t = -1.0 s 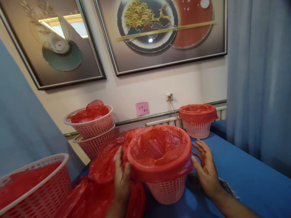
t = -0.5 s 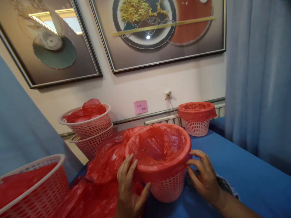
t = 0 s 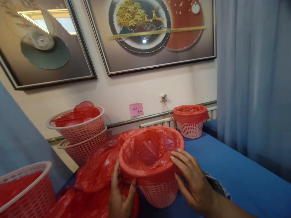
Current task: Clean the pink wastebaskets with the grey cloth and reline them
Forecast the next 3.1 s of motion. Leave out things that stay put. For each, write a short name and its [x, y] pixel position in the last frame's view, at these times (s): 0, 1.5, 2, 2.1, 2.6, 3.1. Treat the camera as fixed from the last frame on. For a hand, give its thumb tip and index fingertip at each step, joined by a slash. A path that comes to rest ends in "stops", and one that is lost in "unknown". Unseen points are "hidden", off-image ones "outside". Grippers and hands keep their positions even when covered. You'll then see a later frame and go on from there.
small pink wastebasket with red liner: [153, 166] [156, 131] [154, 129] [154, 128] [149, 135] [149, 135]
right hand: [182, 175]/[172, 159] [170, 125]/[171, 124] [167, 123]/[168, 121] [167, 124]/[168, 121] [172, 143]/[175, 135] [173, 198]/[168, 193]

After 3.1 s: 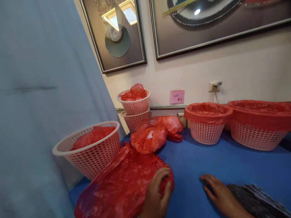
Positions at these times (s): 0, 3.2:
pink perforated wastebasket: [92, 153] [214, 187]
filled red plastic bag: [93, 137] [213, 171]
left hand: [165, 180]/[168, 171] [186, 157]/[198, 145]
right hand: [205, 185]/[199, 178] [270, 195]/[269, 159]

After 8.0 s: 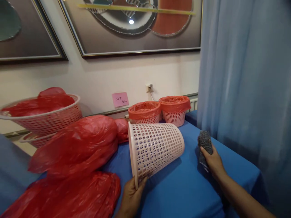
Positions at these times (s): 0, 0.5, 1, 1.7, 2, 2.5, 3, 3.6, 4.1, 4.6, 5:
pink perforated wastebasket: [155, 148] [152, 149] [150, 149] [152, 147] [152, 146] [147, 148] [145, 148] [144, 149] [151, 145] [147, 148] [144, 150]
grey cloth: [205, 148] [167, 133] [160, 145] [141, 172] [142, 170] [174, 139] [166, 142] [163, 147] [156, 164] [159, 155] [163, 151]
right hand: [200, 146]/[204, 142] [167, 143]/[173, 125] [166, 155]/[167, 141] [148, 188]/[140, 187] [152, 183]/[141, 181] [176, 140]/[176, 133] [171, 147]/[168, 138] [169, 151]/[166, 142] [163, 183]/[156, 170] [167, 159]/[163, 148] [169, 157]/[167, 146]

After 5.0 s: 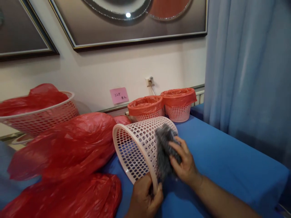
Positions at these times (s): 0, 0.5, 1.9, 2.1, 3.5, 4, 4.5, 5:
pink perforated wastebasket: [145, 150] [146, 150] [144, 144] [147, 144] [146, 139] [144, 147] [147, 146] [151, 140]
grey cloth: [166, 150] [179, 138] [160, 151] [157, 151] [153, 161] [176, 135] [181, 131] [162, 154]
left hand: [160, 184]/[160, 190] [160, 189]/[161, 197] [158, 194]/[160, 191] [156, 192]/[158, 189] [156, 173]/[151, 158] [156, 178]/[157, 168] [159, 180]/[164, 177] [162, 182]/[166, 171]
right hand: [174, 156]/[171, 144] [181, 138]/[180, 131] [164, 173]/[162, 159] [165, 166]/[156, 160] [168, 175]/[156, 168] [177, 136]/[175, 128] [180, 131]/[179, 125] [174, 174]/[164, 161]

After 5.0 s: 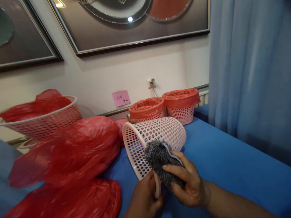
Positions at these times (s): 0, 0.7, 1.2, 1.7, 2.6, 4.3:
pink perforated wastebasket: [152, 145] [152, 151] [151, 147] [151, 148] [150, 150] [158, 144]
grey cloth: [163, 162] [188, 133] [162, 153] [166, 155] [175, 144] [156, 166]
left hand: [164, 193]/[168, 180] [162, 189]/[165, 173] [163, 186]/[167, 178] unknown
right hand: [176, 186]/[164, 172] [188, 133]/[186, 127] [175, 166]/[167, 152] [177, 167]/[169, 152] [181, 152]/[176, 139] [168, 185]/[156, 173]

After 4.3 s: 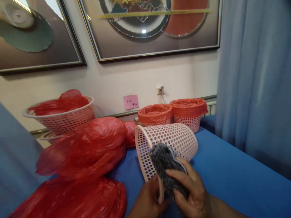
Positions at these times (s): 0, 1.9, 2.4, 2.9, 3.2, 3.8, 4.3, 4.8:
pink perforated wastebasket: [166, 148] hidden hidden [162, 152] [155, 155] [151, 154] stops
grey cloth: [167, 168] [170, 159] [171, 162] [157, 184] [190, 143] [174, 153] [172, 166] [185, 149]
right hand: [178, 188]/[168, 173] [177, 173]/[171, 162] [181, 174]/[175, 163] [164, 208]/[158, 200] [191, 146]/[188, 139] [181, 162]/[176, 150] [182, 183]/[173, 167] [188, 150]/[184, 141]

